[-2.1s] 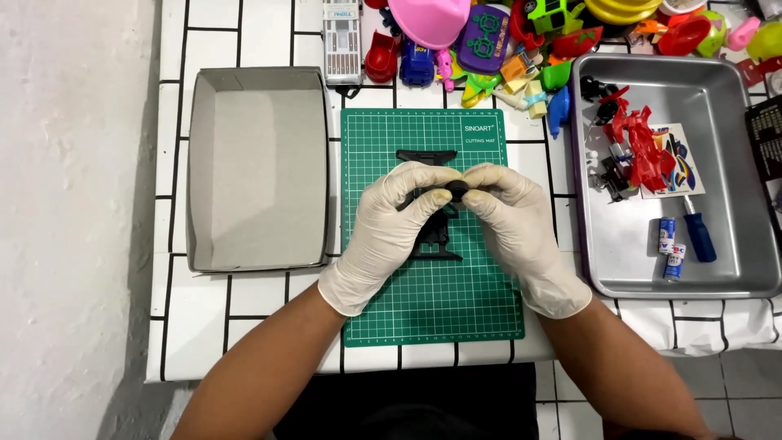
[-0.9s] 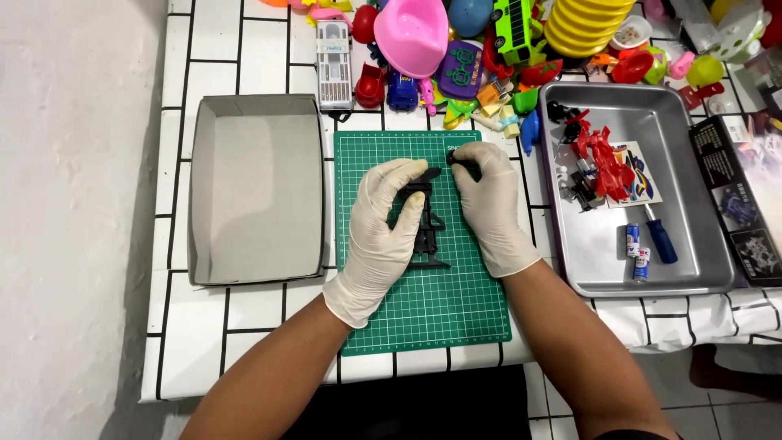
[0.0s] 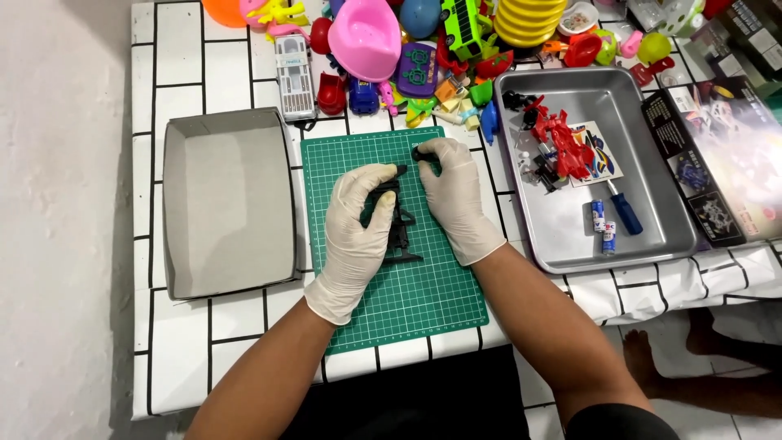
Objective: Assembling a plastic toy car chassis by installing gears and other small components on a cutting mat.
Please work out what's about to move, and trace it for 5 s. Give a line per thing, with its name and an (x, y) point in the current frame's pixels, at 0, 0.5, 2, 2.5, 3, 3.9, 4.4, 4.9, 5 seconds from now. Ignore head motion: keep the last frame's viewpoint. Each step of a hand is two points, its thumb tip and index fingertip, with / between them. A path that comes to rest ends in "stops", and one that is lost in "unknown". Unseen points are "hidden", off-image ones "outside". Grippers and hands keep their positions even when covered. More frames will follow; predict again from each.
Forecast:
small black toy wheel: hidden hidden (533, 102) (466, 123) (388, 170) (382, 180) stops
left hand: (397, 188)/(397, 169) (470, 144)/(472, 138) (522, 101)/(515, 92) (456, 130)/(448, 109) (377, 170)/(379, 156) (380, 182)/(374, 165) (392, 189)/(380, 167) stops
right hand: (420, 166)/(418, 154) (500, 141)/(499, 123) (544, 103)/(547, 97) (472, 124)/(477, 110) (390, 171)/(399, 158) (386, 183)/(394, 176) (387, 181)/(394, 173) (389, 192)/(392, 173) (392, 193)/(394, 175)

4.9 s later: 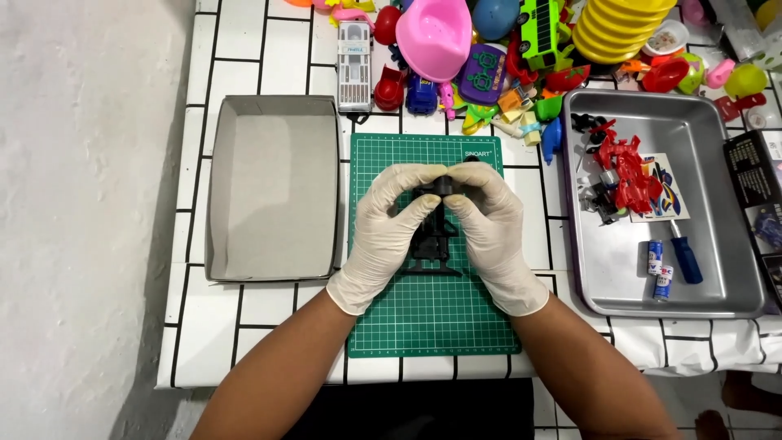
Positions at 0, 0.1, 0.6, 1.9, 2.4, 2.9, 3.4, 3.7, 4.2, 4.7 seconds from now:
small black toy wheel: (444, 186) (443, 186) (443, 186) (438, 183) (437, 184) (466, 161) (480, 142) stops
left hand: (445, 195)/(440, 169) (446, 195)/(440, 170) (444, 195)/(439, 171) (442, 184)/(440, 168) (439, 185)/(431, 164) (436, 182)/(429, 158) (423, 173)/(423, 151) stops
right hand: (443, 197)/(448, 176) (445, 198)/(450, 178) (446, 195)/(452, 179) (444, 188)/(443, 184) (458, 173)/(447, 162) (472, 165)/(477, 156) (479, 150)/(484, 139) (479, 150)/(479, 138) (472, 166)/(476, 136) (471, 165)/(470, 141)

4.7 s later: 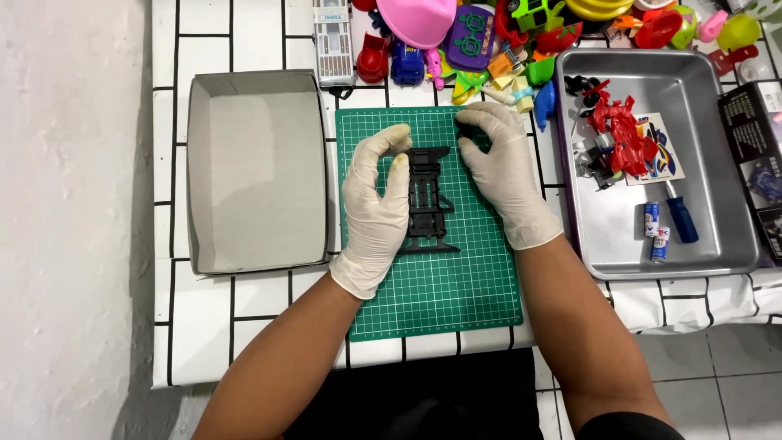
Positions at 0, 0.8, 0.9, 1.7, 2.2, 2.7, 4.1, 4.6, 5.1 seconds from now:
left hand: (404, 153)/(409, 129) (407, 152)/(414, 130) (409, 152)/(415, 130) (523, 147)/(522, 136) (563, 96)/(566, 86) (568, 72)/(566, 78) (411, 146)/(415, 116) (421, 152)/(427, 125) (427, 154)/(430, 130)
right hand: (459, 142)/(456, 117) (458, 143)/(454, 116) (457, 143)/(454, 114) (539, 133)/(545, 114) (583, 103)/(592, 95) (574, 101)/(582, 98) (436, 149)/(447, 128) (425, 161)/(439, 144) (428, 162)/(446, 137)

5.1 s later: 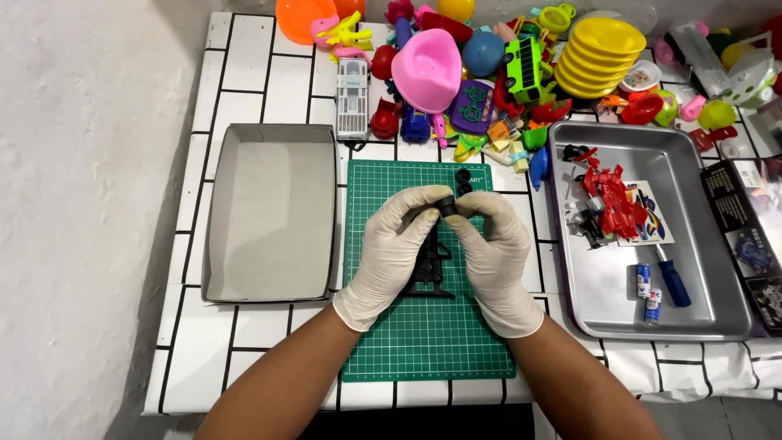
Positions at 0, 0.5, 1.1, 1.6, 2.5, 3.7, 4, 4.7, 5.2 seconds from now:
small black toy wheel: (446, 207) (452, 210) (454, 216) (452, 213) (442, 204) (482, 177) (480, 177) stops
left hand: (442, 209)/(446, 188) (454, 222)/(453, 191) (455, 221)/(456, 197) (451, 218)/(452, 194) (442, 206)/(437, 184) (416, 198)/(414, 171) (416, 199)/(414, 174) (425, 199)/(424, 175) (500, 203)/(500, 187)
right hand: (444, 216)/(461, 195) (447, 218)/(456, 190) (447, 225)/(458, 201) (447, 224)/(457, 202) (439, 223)/(460, 180) (482, 189)/(486, 172) (479, 187)/(483, 170) (480, 187)/(482, 170) (531, 180)/(546, 179)

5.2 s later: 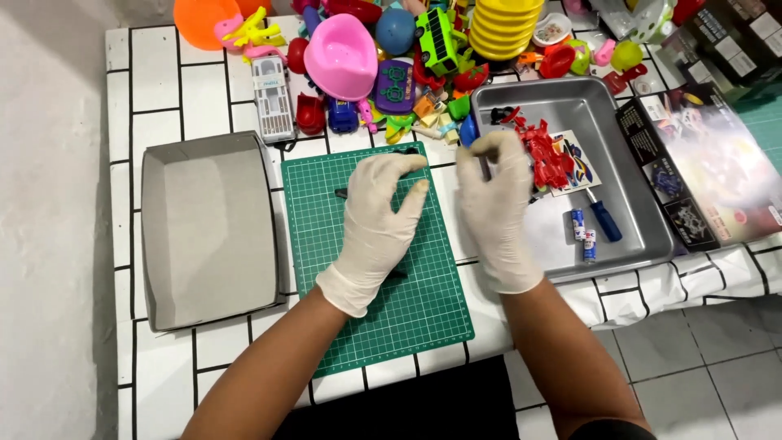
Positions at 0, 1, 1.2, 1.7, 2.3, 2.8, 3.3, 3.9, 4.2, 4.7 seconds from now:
small black toy wheel: (499, 115) hidden hidden (526, 92) (375, 184) (368, 204) (367, 202) stops
left hand: (428, 178)/(425, 163) (497, 98)/(502, 101) (494, 96)/(501, 98) (493, 113)/(493, 97) (369, 191)/(365, 163) (363, 204)/(361, 185) (376, 211)/(367, 186) (369, 206)/(368, 184) (368, 204)/(368, 183) (370, 200)/(370, 184)
right hand: (462, 151)/(474, 148) (520, 109)/(516, 109) (524, 110)/(517, 113) (534, 95)/(533, 90) (386, 185)/(383, 171) (365, 218)/(375, 192) (365, 216)/(376, 192) (372, 214)/(377, 191) (379, 210)/(379, 197) (380, 204)/(380, 199)

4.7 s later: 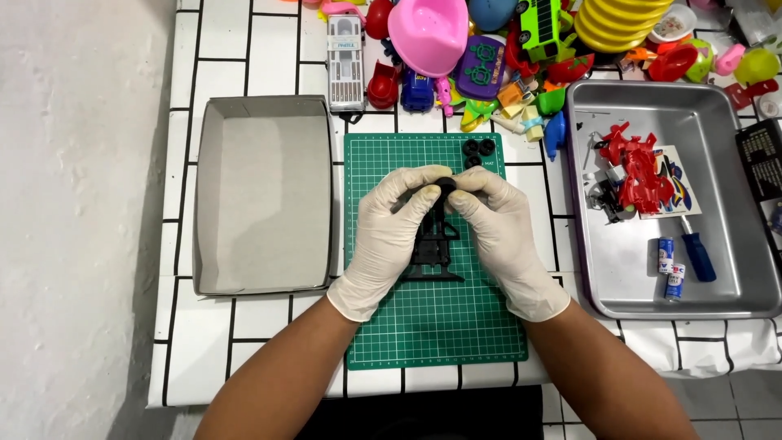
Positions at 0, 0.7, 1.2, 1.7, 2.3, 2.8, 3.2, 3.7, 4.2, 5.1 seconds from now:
small black toy wheel: (445, 186) (440, 184) (511, 148) (486, 163) stops
left hand: (447, 189)/(448, 170) (437, 185)/(436, 166) (417, 177)/(416, 147) (415, 179)/(415, 150) (416, 179)/(417, 151) (419, 179)/(422, 151) (448, 198)/(448, 179) (578, 200)/(582, 193) (585, 164)/(586, 170) (499, 270)/(504, 262)
right hand: (450, 193)/(449, 187) (466, 180)/(455, 172) (499, 162)/(511, 143) (483, 178)/(491, 154) (480, 177)/(488, 147) (479, 175)/(479, 148) (494, 205)/(508, 199) (645, 229)/(636, 216) (620, 224)/(619, 210) (546, 315)/(546, 304)

